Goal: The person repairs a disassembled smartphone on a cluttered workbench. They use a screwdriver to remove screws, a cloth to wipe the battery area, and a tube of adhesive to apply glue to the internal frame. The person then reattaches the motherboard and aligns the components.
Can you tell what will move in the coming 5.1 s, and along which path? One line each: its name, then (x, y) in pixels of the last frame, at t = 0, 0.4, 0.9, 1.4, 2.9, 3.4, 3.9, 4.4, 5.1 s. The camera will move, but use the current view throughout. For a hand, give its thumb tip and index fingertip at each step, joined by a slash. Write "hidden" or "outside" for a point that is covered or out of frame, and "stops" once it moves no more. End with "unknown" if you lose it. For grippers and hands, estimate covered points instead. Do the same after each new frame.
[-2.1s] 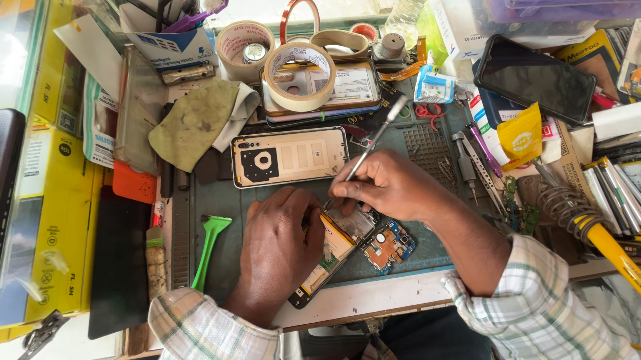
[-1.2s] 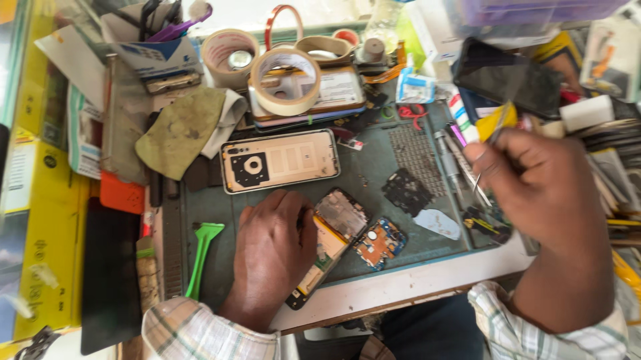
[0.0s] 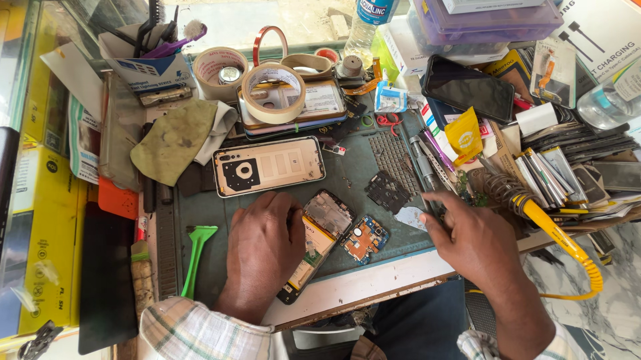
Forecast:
thin metal pry tool: (431, 208) (426, 209) (421, 211) (415, 213) stops
small razor blade: hidden hidden hidden hidden hidden hidden (412, 161) (371, 159) (329, 152)
right hand: (424, 219)/(429, 195) (389, 216)/(406, 191) (380, 212)/(397, 203) (414, 179)/(412, 167) (413, 181)/(416, 173) (408, 172)/(412, 167) (416, 154)/(414, 148) (384, 169)/(373, 152) (349, 161)/(337, 159)

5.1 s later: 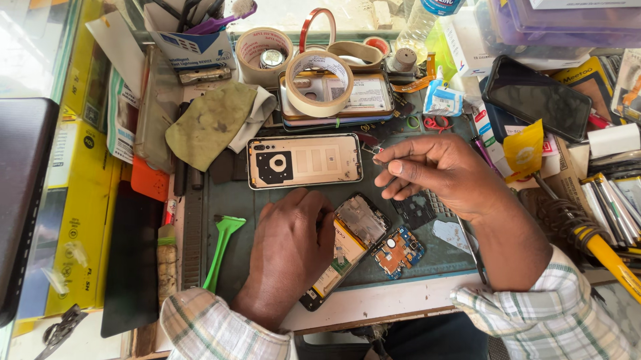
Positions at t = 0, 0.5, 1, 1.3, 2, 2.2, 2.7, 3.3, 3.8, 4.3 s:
small razor blade: (374, 153) (373, 171) (355, 203) (343, 208) stops
right hand: (396, 167)/(382, 161) (391, 176)/(376, 163) (363, 207)/(361, 199) (361, 215)/(351, 210) stops

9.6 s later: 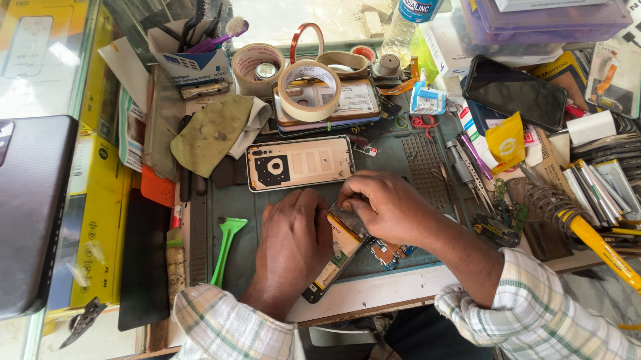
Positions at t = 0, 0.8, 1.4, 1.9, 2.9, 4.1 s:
small razor blade: (335, 206) (401, 172) (461, 224) (409, 281) (394, 281) hidden
opened smartphone with battery: (340, 247) (344, 258) (366, 297) stops
tiny flex cable part: hidden hidden hidden (387, 255) (379, 258) (336, 221)
left hand: (323, 212)/(320, 210) (321, 208)/(316, 208) (331, 214)/(329, 212) (378, 262)/(382, 256) (375, 266)/(375, 258) (338, 226)/(335, 223)
right hand: (352, 203)/(347, 202) (412, 173)/(401, 164) (465, 220)/(459, 206) (406, 265)/(404, 249) (393, 261)/(397, 258) (377, 186)/(383, 183)

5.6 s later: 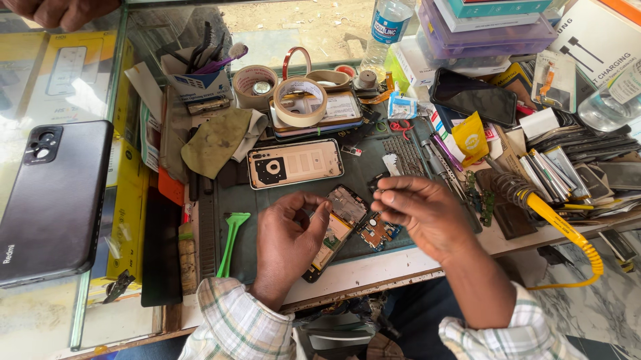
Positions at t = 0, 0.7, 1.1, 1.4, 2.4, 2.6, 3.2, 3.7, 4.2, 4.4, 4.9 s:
tiny flex cable part: (327, 202) (330, 205) (329, 211) (329, 211) (328, 203) (328, 203) (290, 204) stops
left hand: (328, 205)/(326, 206) (324, 203)/(328, 203) (323, 203)/(325, 198) (328, 205)/(330, 201) (322, 204)/(326, 200) (323, 205)/(329, 201) (288, 206)/(281, 206) (275, 200)/(276, 201) (282, 197)/(281, 193) (330, 217)/(331, 205) (337, 219)/(335, 214)
right hand: (393, 196)/(384, 184) (349, 219)/(349, 207) (336, 225)/(336, 213) (337, 224)/(334, 215) (336, 213)/(342, 183) (337, 213)/(341, 184) (399, 187)/(407, 171) (385, 199)/(391, 182) (375, 205)/(384, 198) (366, 216)/(380, 214) (352, 227)/(359, 222)

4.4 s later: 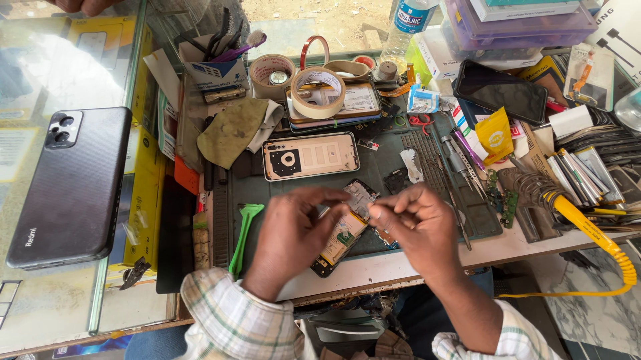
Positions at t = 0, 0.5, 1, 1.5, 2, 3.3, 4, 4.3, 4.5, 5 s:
small razor blade: (412, 165) (412, 165) (412, 165) (416, 155) hidden (454, 138) stops
olive green cloth: (231, 133) (231, 133) (231, 133) (231, 133) (231, 133) (216, 131) (229, 88) (366, 132) (413, 207) (376, 200)
left hand: (346, 210)/(346, 198) (352, 212)/(351, 207) (292, 213)/(287, 212) (296, 212)/(290, 210) (299, 212)/(286, 213) (272, 134)/(271, 127) (210, 78)/(204, 85) (334, 117)/(328, 119) (403, 182)/(397, 182) (351, 246)/(326, 207)
right hand: (382, 211)/(396, 208) (367, 221)/(374, 216) (448, 159)/(441, 147) (413, 175)/(422, 171) (469, 142)/(484, 147) (463, 194)/(466, 185) (463, 195)/(467, 186) (431, 199)/(447, 155) (387, 199)/(398, 159) (366, 195)/(356, 177)

